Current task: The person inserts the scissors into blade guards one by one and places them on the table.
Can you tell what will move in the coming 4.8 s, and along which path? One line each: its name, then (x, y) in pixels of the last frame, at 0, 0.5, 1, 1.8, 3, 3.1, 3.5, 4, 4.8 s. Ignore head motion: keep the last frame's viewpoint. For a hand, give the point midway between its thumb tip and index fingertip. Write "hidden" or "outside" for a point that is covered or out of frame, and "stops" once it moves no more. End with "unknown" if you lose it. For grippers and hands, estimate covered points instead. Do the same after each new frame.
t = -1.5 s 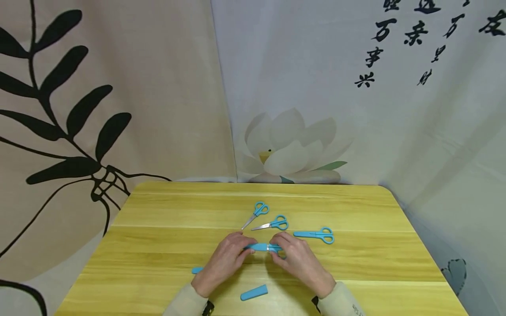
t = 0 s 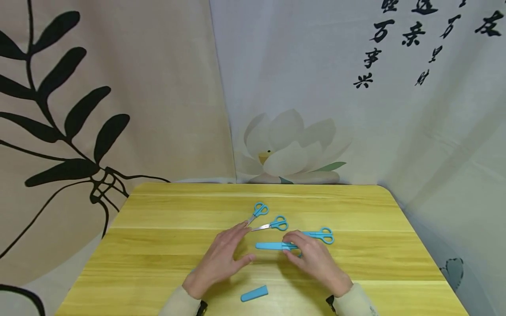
blue-handled scissors: (288, 247) (312, 245) (327, 252) (325, 254) (322, 258) stops
blue blade guard: (268, 246) (293, 244) (307, 250) (306, 254) stops
left hand: (249, 241) (242, 238) (234, 236) unknown
right hand: (279, 247) (302, 245) (315, 251) (313, 255) (286, 231) (282, 229) (270, 223) (266, 223) (268, 227)

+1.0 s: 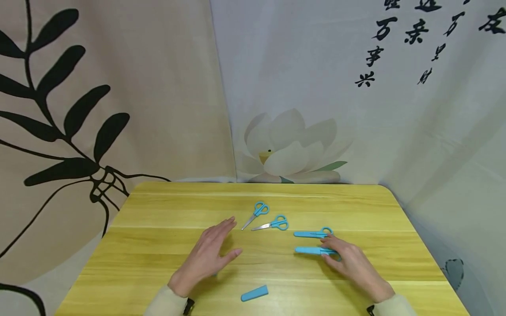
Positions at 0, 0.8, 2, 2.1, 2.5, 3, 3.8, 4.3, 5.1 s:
blue-handled scissors: (272, 225) (272, 225) (272, 225) (272, 225) (272, 225) (272, 225) (272, 224) (273, 221) (282, 226)
right hand: (315, 250) (314, 255) (287, 231) (283, 229) (270, 222) (266, 223) (268, 226) (270, 223) (278, 227)

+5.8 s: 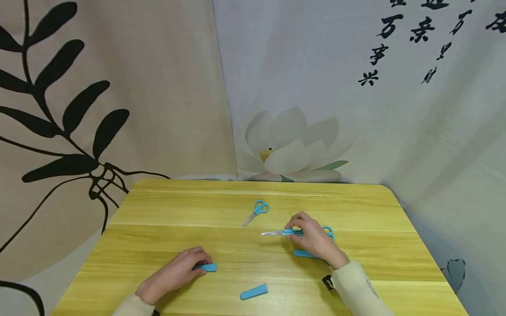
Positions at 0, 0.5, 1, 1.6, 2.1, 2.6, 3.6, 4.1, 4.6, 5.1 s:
blue-handled scissors: (285, 233) (287, 234) (288, 237) (288, 240) (286, 242) (282, 245) (282, 245) (280, 244) stops
blue blade guard: (207, 268) (208, 266) (217, 255) (229, 249) (238, 245) (243, 244) (246, 244) (247, 244) stops
left hand: (206, 270) (206, 267) (214, 256) (227, 249) (234, 246) (239, 245) (242, 245) stops
right hand: (282, 234) (282, 236) (283, 239) (282, 241) (280, 244) (277, 246) (276, 246) (274, 245) stops

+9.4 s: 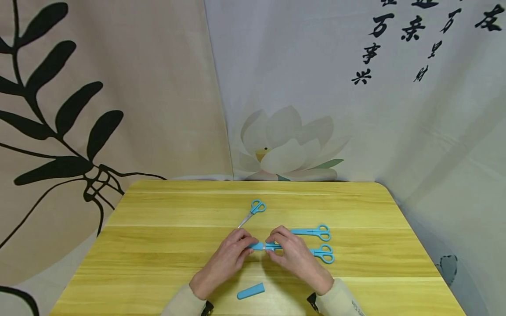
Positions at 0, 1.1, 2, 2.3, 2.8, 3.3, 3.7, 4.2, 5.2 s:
blue-handled scissors: (270, 247) (273, 244) (272, 245) (272, 245) (273, 245) (275, 244) (286, 238) (308, 225) (316, 213)
blue blade guard: (255, 246) (256, 244) (256, 244) (257, 245) (257, 245) (258, 244) (268, 238) (290, 223) (300, 213)
left hand: (252, 247) (248, 245) (249, 245) (249, 245) (251, 246) (253, 246) (249, 244) (236, 242) (221, 242)
right hand: (263, 247) (265, 246) (265, 246) (264, 246) (265, 246) (266, 246) (279, 239) (298, 226) (305, 212)

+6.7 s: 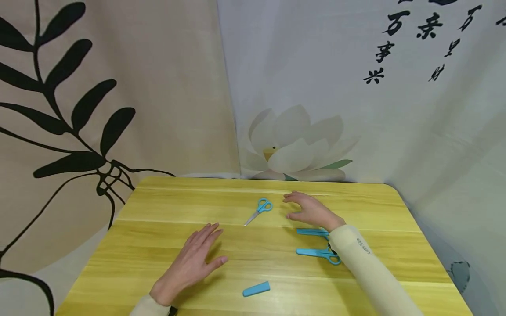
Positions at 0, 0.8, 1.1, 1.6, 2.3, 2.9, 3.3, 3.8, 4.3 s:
blue-handled scissors: (259, 212) (258, 211) (258, 211) (258, 210) (268, 202) (280, 205) (287, 208) (291, 215) (296, 220)
left hand: (219, 243) (217, 246) (219, 246) (223, 247) (242, 258) (253, 272) (256, 280) (258, 282) (256, 285)
right hand: (281, 208) (254, 211) (255, 212) (255, 211) (262, 204) (274, 207) (281, 210) (285, 216) (289, 221)

